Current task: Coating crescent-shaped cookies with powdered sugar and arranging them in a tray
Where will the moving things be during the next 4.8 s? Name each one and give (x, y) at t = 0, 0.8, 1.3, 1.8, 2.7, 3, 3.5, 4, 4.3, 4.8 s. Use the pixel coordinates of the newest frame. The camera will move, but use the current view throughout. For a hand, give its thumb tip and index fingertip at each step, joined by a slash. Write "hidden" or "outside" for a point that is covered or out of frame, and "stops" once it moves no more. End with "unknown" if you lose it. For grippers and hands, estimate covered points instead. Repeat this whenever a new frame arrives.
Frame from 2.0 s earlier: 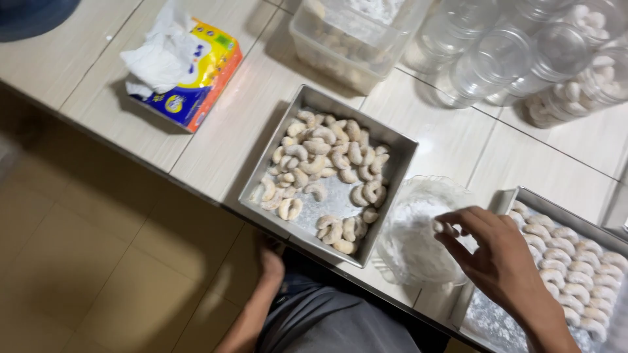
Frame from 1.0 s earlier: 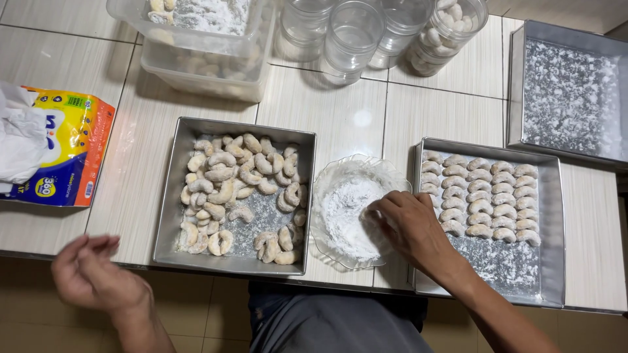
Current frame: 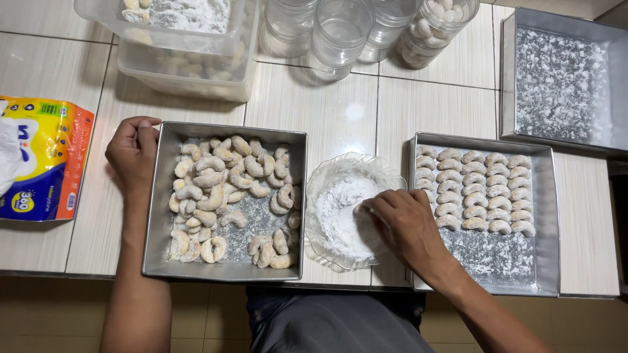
crescent cookie: (361, 209) (350, 228) (353, 227) (354, 228) (356, 228) (356, 226) (360, 222) (363, 214) (361, 217) (361, 219)
right hand: (368, 225)/(363, 208) (351, 242)/(355, 230) (367, 236)/(361, 227) (367, 242)/(363, 225) (368, 238)/(366, 227) (375, 237)/(365, 223) (374, 232)/(368, 217) (375, 224)/(368, 211) (378, 224)/(372, 216) (377, 230)/(367, 218)

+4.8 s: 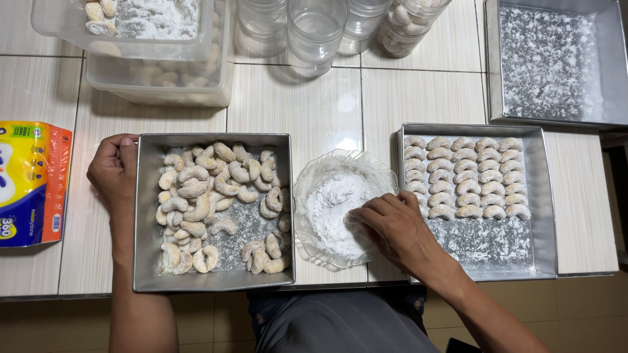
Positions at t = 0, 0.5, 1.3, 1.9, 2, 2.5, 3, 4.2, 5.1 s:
crescent cookie: (350, 217) (353, 220) (355, 222) (357, 224) (360, 223) (358, 228) (356, 230) (352, 214) (355, 211)
right hand: (367, 226)/(356, 216) (371, 227)/(354, 214) (371, 229)/(362, 215) (369, 231)/(364, 219) (370, 230)/(372, 221) (367, 233)/(367, 226) (362, 239)/(354, 225) (361, 227)/(355, 208) (357, 216)/(355, 187)

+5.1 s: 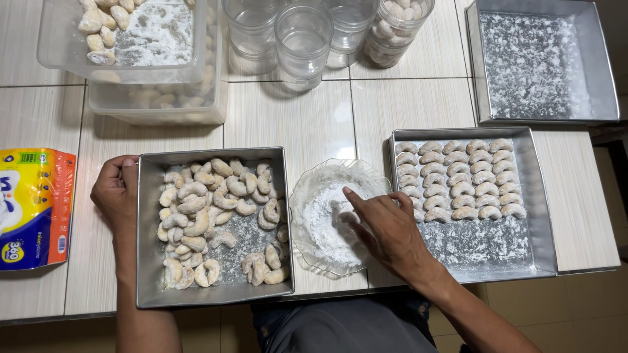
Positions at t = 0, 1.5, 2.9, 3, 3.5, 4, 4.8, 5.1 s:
crescent cookie: (348, 218) (411, 229) hidden hidden hidden hidden hidden hidden
left hand: (127, 163)/(136, 161) (123, 162)/(130, 160) (125, 163)/(132, 160) (124, 163)/(132, 159) (113, 165)/(125, 161) (108, 164)/(122, 160) (120, 160)/(131, 157) (118, 162)/(131, 159)
right hand: (352, 223)/(346, 195) (416, 240)/(414, 223) (392, 224)/(397, 220) (371, 228)/(377, 226) (281, 244)/(274, 236) (224, 253)/(228, 244) (224, 252)/(227, 248) (291, 240)/(287, 232)

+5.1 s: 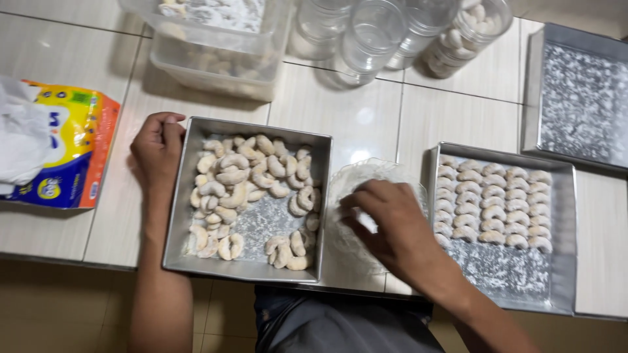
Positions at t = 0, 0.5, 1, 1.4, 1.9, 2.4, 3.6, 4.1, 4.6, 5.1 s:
crescent cookie: hidden (395, 214) (384, 228) (375, 234) (379, 235) (378, 235) (378, 232) (384, 226) (386, 214) (384, 218)
right hand: (340, 229)/(338, 220) (400, 228)/(401, 213) (392, 238)/(391, 233) (380, 249)/(382, 232) (385, 248)/(386, 232) (387, 245)/(387, 231) (391, 244)/(389, 231) (395, 235)/(395, 222) stops

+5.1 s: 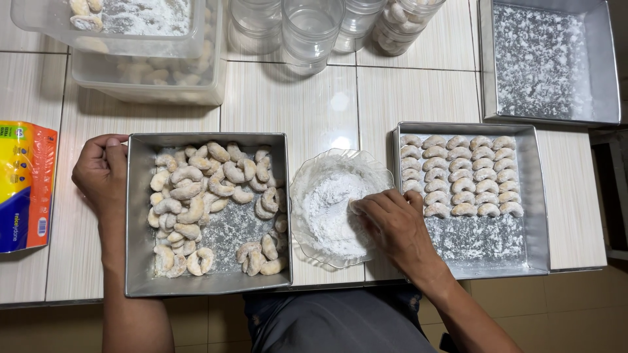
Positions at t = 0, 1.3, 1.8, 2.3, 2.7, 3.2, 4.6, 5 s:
crescent cookie: (352, 207) (355, 215) (350, 210) (383, 216) (407, 220) (437, 225) hidden hidden
left hand: (111, 142)/(124, 140) (113, 143)/(125, 141) (113, 144)/(125, 141) (112, 142)/(122, 138) (108, 143)/(118, 139) (105, 143)/(114, 140) (107, 144)/(117, 141) (97, 147)/(113, 140)
right hand: (361, 220)/(358, 206) (365, 219)/(363, 211) (355, 223)/(355, 206) (353, 227)/(358, 211) (427, 228)/(435, 211) (443, 233)/(450, 223) (414, 222)/(417, 212) (332, 221)/(327, 210)

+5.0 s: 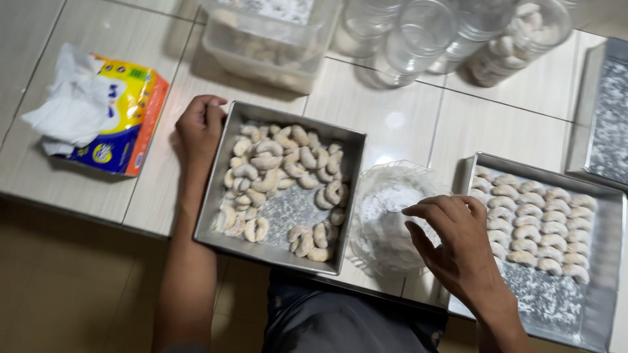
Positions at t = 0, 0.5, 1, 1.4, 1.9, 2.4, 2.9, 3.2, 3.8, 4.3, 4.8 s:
crescent cookie: (298, 232) hidden hidden hidden (288, 223) (438, 210) (416, 224) (404, 231) (397, 243) (400, 246) (401, 239)
right hand: (405, 227)/(403, 215) (295, 236)/(304, 237) (288, 229)/(295, 230) (289, 222)/(296, 221) (292, 232)/(290, 223) (442, 220)/(442, 207) (433, 228)/(428, 215) (417, 240)/(413, 231) (394, 255)/(400, 234) (401, 252)/(407, 234) (408, 247)/(411, 240)

